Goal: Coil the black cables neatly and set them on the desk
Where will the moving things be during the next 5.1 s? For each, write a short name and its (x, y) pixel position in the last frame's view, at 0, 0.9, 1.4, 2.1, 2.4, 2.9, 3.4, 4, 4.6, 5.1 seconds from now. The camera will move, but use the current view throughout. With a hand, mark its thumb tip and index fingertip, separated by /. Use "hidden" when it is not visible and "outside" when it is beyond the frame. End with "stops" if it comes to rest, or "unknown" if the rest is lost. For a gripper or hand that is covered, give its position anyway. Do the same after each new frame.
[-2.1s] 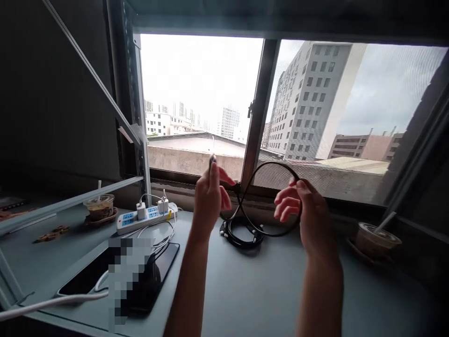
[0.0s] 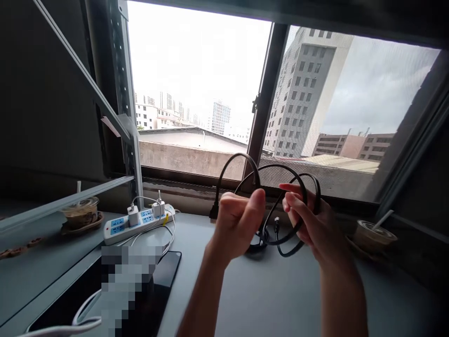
black HDMI cable: (270, 201) (308, 211) (326, 206) (296, 214) (303, 227) (312, 223) (288, 217) (270, 208) (302, 225) (289, 213)
left hand: (261, 192)/(245, 241) (238, 179)/(244, 203) (286, 188)/(300, 208) (309, 190)/(303, 205) (304, 190)/(295, 199) (279, 194)/(281, 195) (281, 197)/(279, 212) (257, 180)/(246, 226) (277, 184)/(269, 242) (201, 179)/(213, 221)
right hand: (286, 195)/(277, 186) (337, 206)/(315, 192) (317, 217)/(301, 194) (301, 222)/(294, 222) (317, 209)/(306, 224) (374, 188)/(351, 197) (335, 183)/(324, 195) (313, 194)/(296, 190) (313, 209)/(295, 187) (391, 193)/(353, 190)

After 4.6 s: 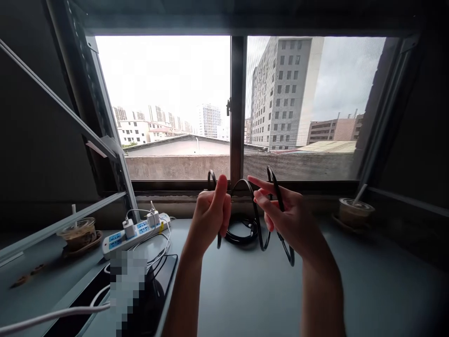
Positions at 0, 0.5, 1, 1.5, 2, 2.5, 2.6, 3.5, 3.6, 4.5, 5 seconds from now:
black HDMI cable: (250, 208) (239, 200) (241, 198) (254, 200) (254, 235) (258, 218) (261, 219) (289, 194) (289, 190) (289, 190) (275, 192)
left hand: (225, 178)/(225, 226) (151, 184)/(179, 217) (186, 195)/(208, 223) (208, 178)/(221, 219) (246, 191)/(249, 198) (249, 198)/(247, 188) (245, 192)/(245, 192) (259, 185)/(257, 210) (257, 183)/(256, 207) (265, 191)/(266, 211) (264, 201)/(259, 222)
right hand: (257, 193)/(250, 178) (321, 171)/(302, 173) (258, 182)/(248, 176) (285, 177)/(268, 172) (266, 201)/(250, 188) (278, 192)/(262, 182) (279, 190)/(265, 180) (310, 181)/(340, 205) (311, 180)/(339, 207) (312, 183)/(328, 221) (292, 186)/(306, 227)

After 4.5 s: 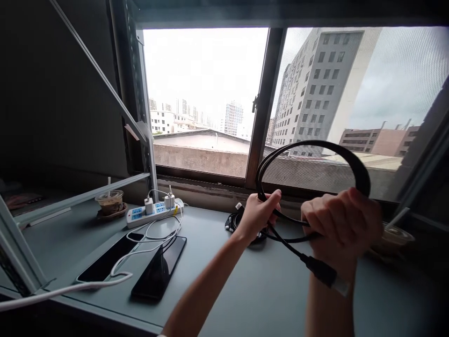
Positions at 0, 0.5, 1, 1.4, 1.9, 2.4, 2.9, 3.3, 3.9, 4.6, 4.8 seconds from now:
black HDMI cable: (311, 194) (295, 193) (271, 187) (278, 176) (257, 190) (257, 197) (261, 201) (269, 199) (261, 205) (257, 200) (260, 201)
left hand: (283, 191)/(280, 212) (280, 201)/(272, 221) (281, 209)/(281, 231) (262, 182)/(263, 189) (243, 170)/(241, 183) (250, 183)/(237, 193) (248, 173)/(253, 194) (253, 169)/(254, 160) (261, 182)/(262, 175) (243, 168)/(240, 185) (247, 171)/(247, 186)
right hand: (342, 189)/(353, 233) (317, 188)/(325, 235) (273, 198)/(289, 224) (299, 177)/(297, 204) (267, 182)/(288, 159) (275, 182)/(279, 166) (275, 179)/(276, 170) (280, 179)/(282, 174) (273, 181)/(281, 191) (269, 190)/(282, 163) (278, 183)/(276, 172)

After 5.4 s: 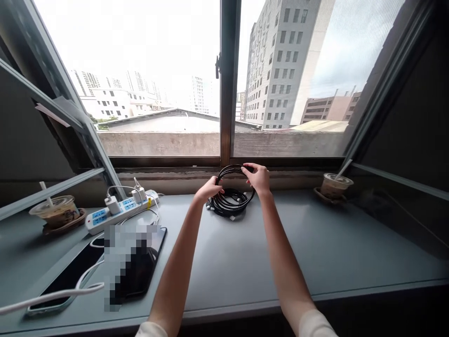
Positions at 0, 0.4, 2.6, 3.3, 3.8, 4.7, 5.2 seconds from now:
black HDMI cable: (234, 187) (224, 186) (232, 202) (232, 204) (231, 202) stops
left hand: (225, 189)/(224, 182) (211, 166)/(216, 170) (226, 201)/(223, 204) (220, 208)/(222, 221) (225, 208)/(221, 217) (223, 205)/(225, 216) (215, 206)/(215, 219)
right hand: (242, 168)/(243, 166) (236, 174)/(235, 165) (247, 196)/(249, 198) (246, 203)/(248, 209) (244, 203)/(248, 207) (243, 202)/(247, 206) (248, 205)/(251, 207)

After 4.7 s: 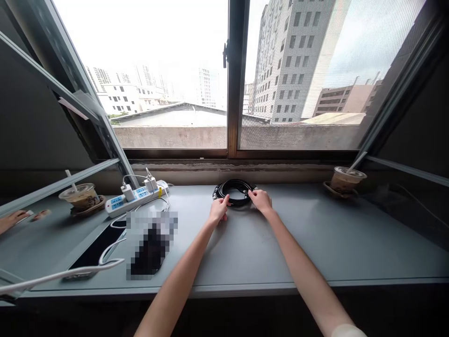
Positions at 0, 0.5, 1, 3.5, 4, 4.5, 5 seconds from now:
left hand: (229, 195)/(231, 205) (221, 195)/(221, 207) (220, 209)/(217, 207) unknown
right hand: (249, 192)/(253, 197) (253, 196)/(257, 198) (254, 202)/(258, 202) (249, 201)/(253, 200) stops

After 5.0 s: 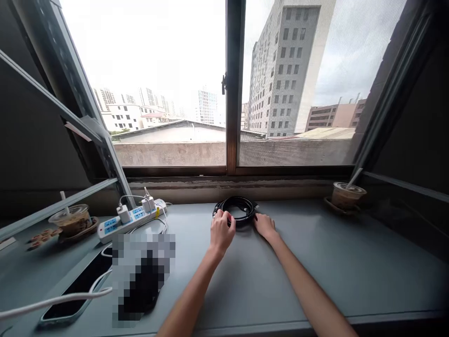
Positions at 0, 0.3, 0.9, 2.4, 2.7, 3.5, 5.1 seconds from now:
left hand: (231, 216)/(232, 220) (229, 218)/(230, 228) (248, 238)/(243, 249) (249, 237)/(247, 243) (248, 232)/(245, 241) (247, 232)/(241, 239) (209, 263)/(205, 281)
right hand: (253, 219)/(256, 219) (262, 217)/(266, 216) unknown

